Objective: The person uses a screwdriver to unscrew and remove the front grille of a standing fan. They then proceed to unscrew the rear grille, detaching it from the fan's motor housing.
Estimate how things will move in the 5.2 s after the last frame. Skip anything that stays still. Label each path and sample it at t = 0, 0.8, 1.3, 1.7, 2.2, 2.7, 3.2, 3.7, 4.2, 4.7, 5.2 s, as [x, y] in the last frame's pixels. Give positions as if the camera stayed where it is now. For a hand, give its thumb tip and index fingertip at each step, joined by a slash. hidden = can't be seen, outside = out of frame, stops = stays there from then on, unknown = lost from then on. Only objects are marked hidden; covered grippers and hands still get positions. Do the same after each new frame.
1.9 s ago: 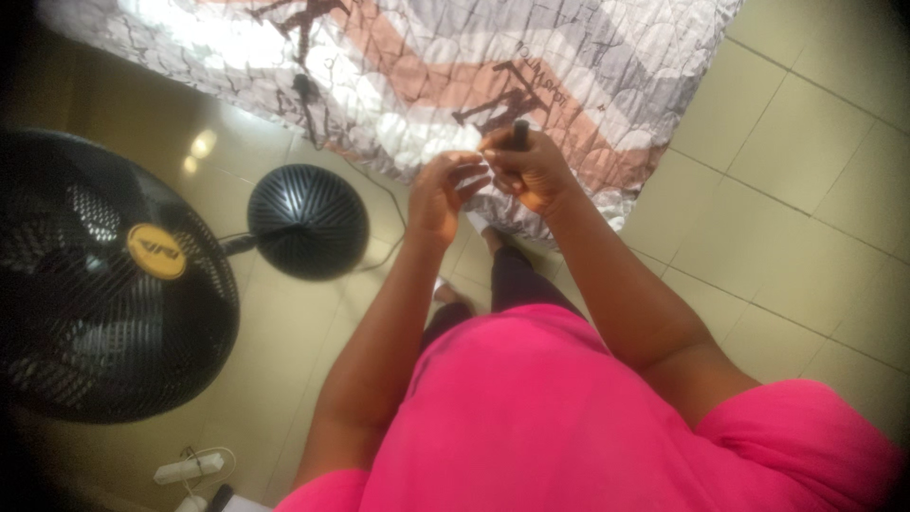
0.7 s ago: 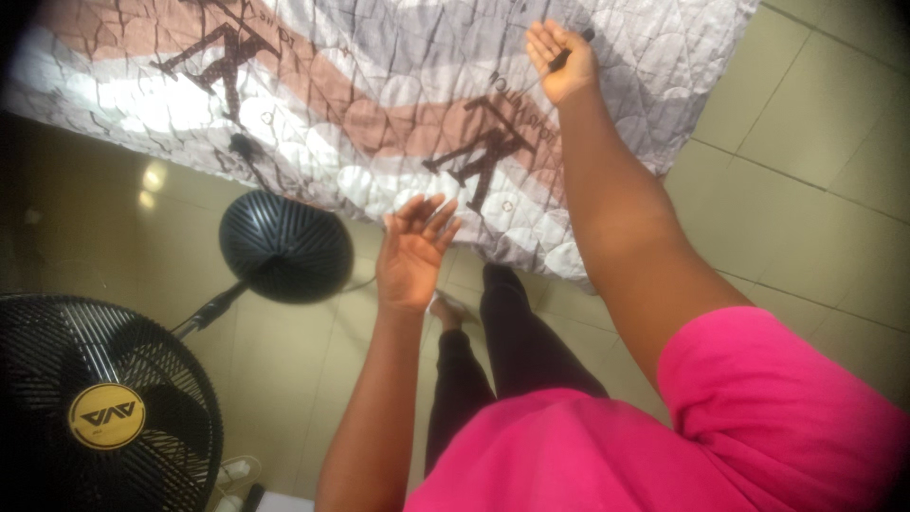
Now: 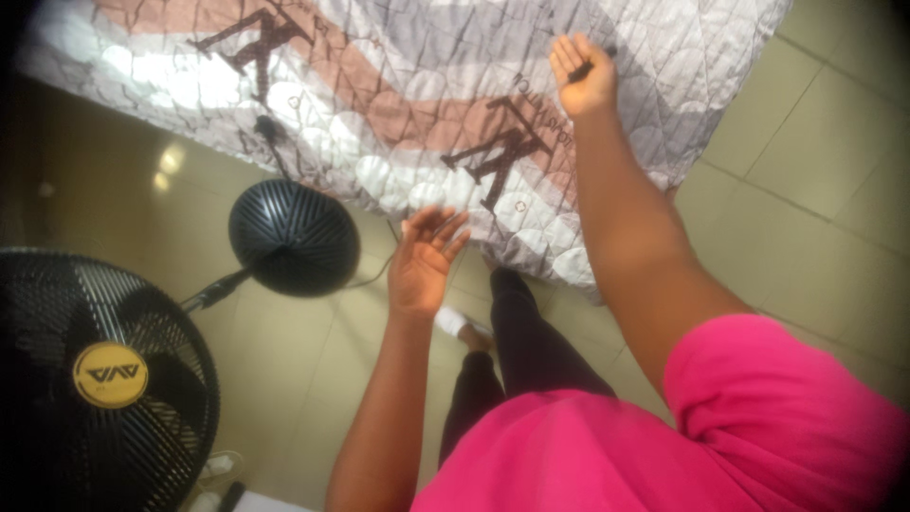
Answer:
black-handled screwdriver: [582, 70] [342, 390] outside outside outside [89, 454] outside outside outside outside outside
black standing fan: [107, 367] [107, 367] [107, 367] [107, 367] [107, 367] [107, 367] [93, 336] [105, 327] [107, 329] [110, 329] [115, 328]
left hand: [402, 226]/[432, 211] [353, 408]/[376, 409] outside outside outside outside outside outside outside outside outside
right hand: [587, 41]/[572, 28] [303, 421]/[258, 382] outside outside outside [97, 444]/[100, 438] outside outside outside outside outside

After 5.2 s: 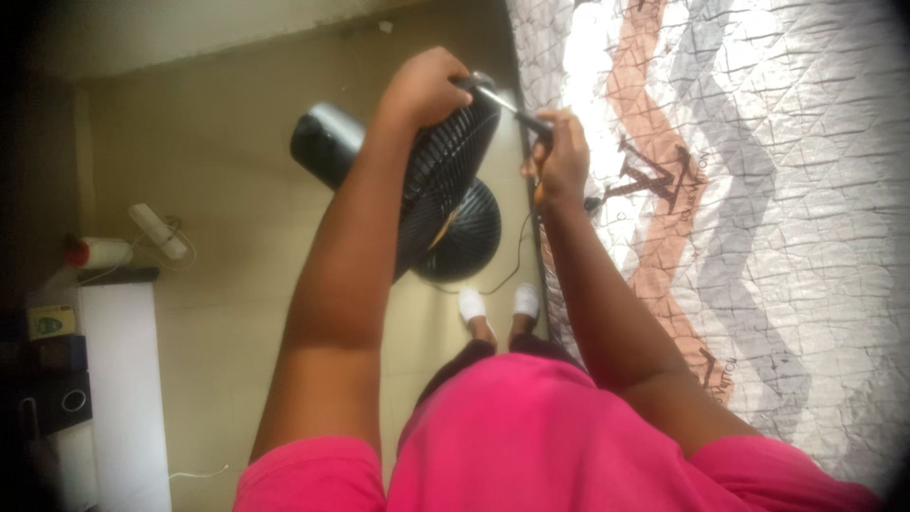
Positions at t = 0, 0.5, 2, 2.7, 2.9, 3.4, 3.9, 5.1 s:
black-handled screwdriver: [522, 118] [520, 120] [526, 113] [526, 112] [526, 112] [524, 113] [522, 118] [538, 93]
right hand: [553, 119]/[538, 123] [548, 123]/[543, 126] [557, 112]/[550, 118] [566, 111]/[550, 118] [555, 115]/[552, 118] [553, 121]/[552, 121] [556, 119]/[544, 127] [569, 83]/[563, 87]

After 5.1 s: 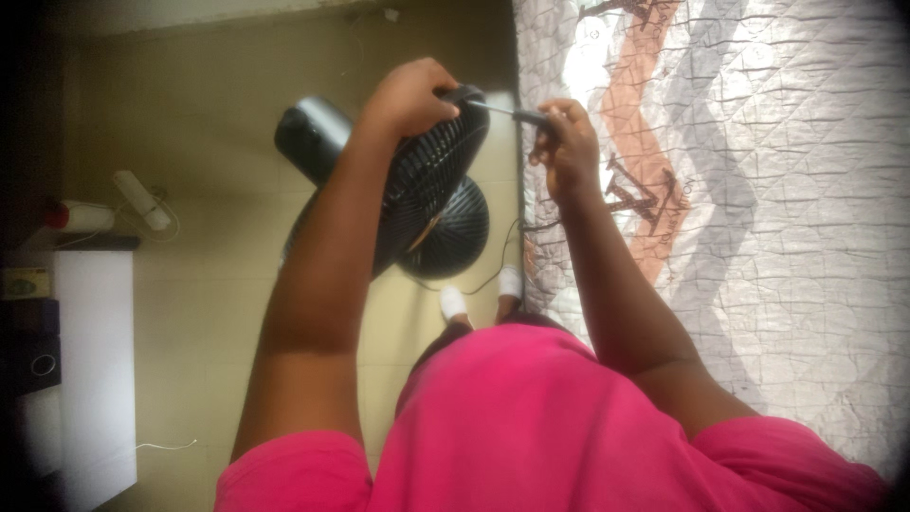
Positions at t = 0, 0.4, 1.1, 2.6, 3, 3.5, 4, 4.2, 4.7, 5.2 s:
black-handled screwdriver: [519, 115] [518, 113] [514, 120] [510, 122] [512, 117] [513, 114] [526, 117] [552, 116] [671, 188] [603, 345]
black standing fan: [417, 182] [415, 181] [415, 180] [414, 180] [414, 180] [416, 181] [416, 186] [388, 183] stops
left hand: [453, 113]/[454, 86] [450, 110]/[452, 85] [454, 106]/[453, 79] [449, 105]/[452, 86] [454, 90]/[465, 80] [463, 71]/[462, 73] [472, 66]/[471, 70] [499, 75]/[505, 74] [618, 133]/[623, 126] [594, 305]/[596, 283]
right hand: [550, 109]/[544, 113] [544, 112]/[546, 114] [525, 131]/[529, 124] [535, 128]/[532, 130] [539, 121]/[536, 123] [531, 126]/[535, 116] [544, 129]/[548, 121] [575, 130]/[577, 124] [718, 195]/[699, 195] [605, 319]/[613, 306]

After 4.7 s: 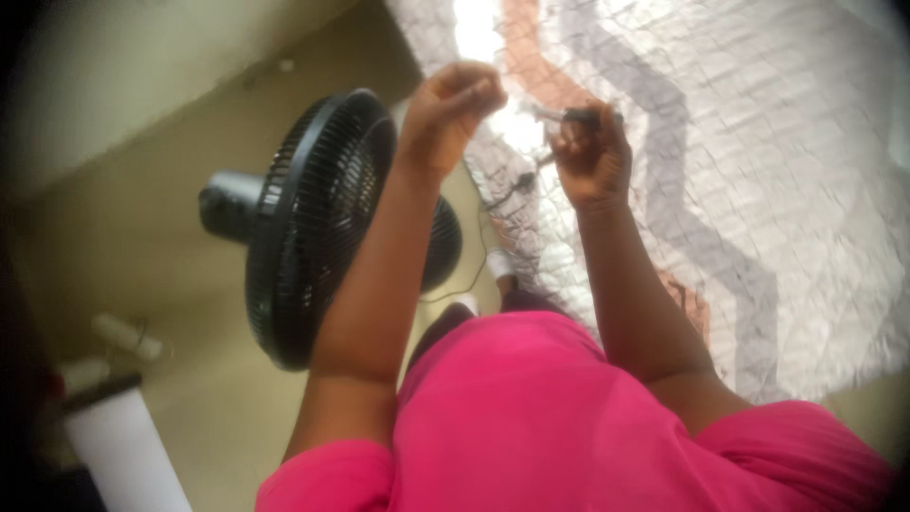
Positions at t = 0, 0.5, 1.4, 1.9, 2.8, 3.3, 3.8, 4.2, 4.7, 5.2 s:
black-handled screwdriver: [569, 115] [568, 286] [735, 364] [754, 329] [750, 306] [656, 262] [512, 297] [469, 323] [487, 295] [498, 159]
left hand: [490, 87]/[493, 78] [541, 253]/[533, 232] [669, 304]/[677, 311] [677, 294]/[683, 301] [676, 290]/[672, 296] [608, 285]/[604, 299] [478, 325]/[483, 332] [433, 339]/[437, 349] [446, 307]/[448, 310] [474, 191]/[471, 184]
right hand: [612, 103]/[595, 110] [558, 261]/[560, 246] [719, 352]/[724, 348] [745, 312]/[745, 316] [767, 293]/[757, 283] [699, 234]/[661, 238] [532, 284]/[522, 286] [485, 309]/[488, 310] [503, 292]/[498, 291] [514, 156]/[508, 155]

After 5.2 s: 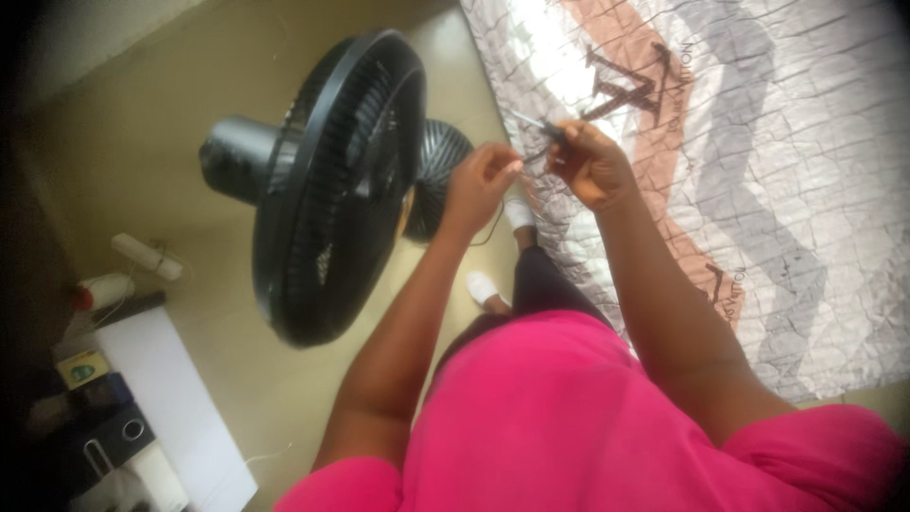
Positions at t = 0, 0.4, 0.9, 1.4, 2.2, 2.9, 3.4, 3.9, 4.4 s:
black-handled screwdriver: [550, 131] [525, 73] [497, 51] [447, 85] [405, 268] [380, 274] [384, 284] hidden hidden
black standing fan: [338, 185] [338, 185] [338, 185] [338, 185] [338, 185] [338, 185] [338, 185] [386, 235] [397, 240]
left hand: [518, 168]/[514, 158] [514, 126]/[509, 118] [471, 181]/[471, 180] [437, 257]/[436, 256] [360, 310]/[364, 304] [349, 275]/[348, 274] [355, 235]/[353, 227] [381, 192]/[371, 175] [380, 177]/[374, 169]
right hand: [570, 129]/[562, 127] [542, 69]/[537, 73] [505, 52]/[491, 48] [446, 115]/[439, 89] [401, 287]/[399, 257] [374, 291]/[375, 259] [370, 297]/[381, 277] [374, 311]/[371, 298] [395, 327]/[402, 295]

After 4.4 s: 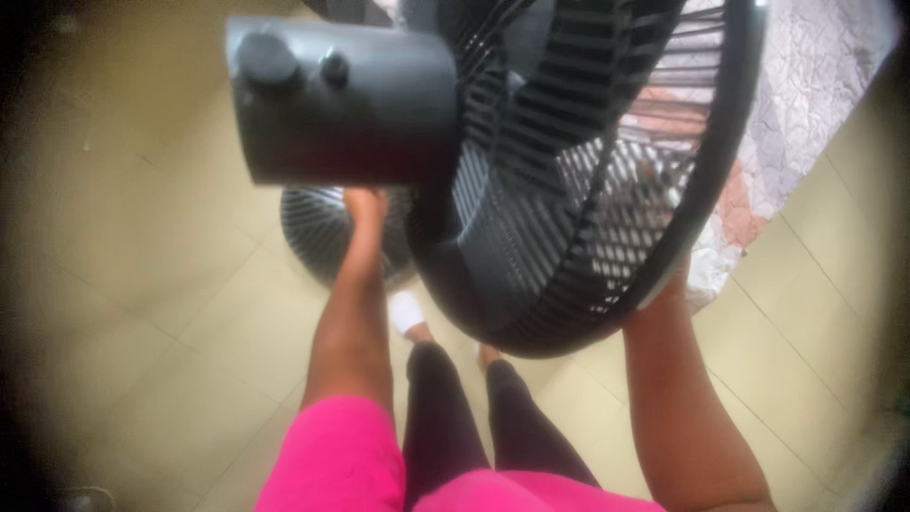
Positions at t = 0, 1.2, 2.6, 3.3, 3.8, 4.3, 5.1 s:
black standing fan: [540, 156] outside outside outside outside outside outside
left hand: [379, 171]/[365, 167] [501, 115]/[472, 122] outside outside outside outside outside
right hand: [665, 218]/[640, 180] outside outside outside outside outside outside

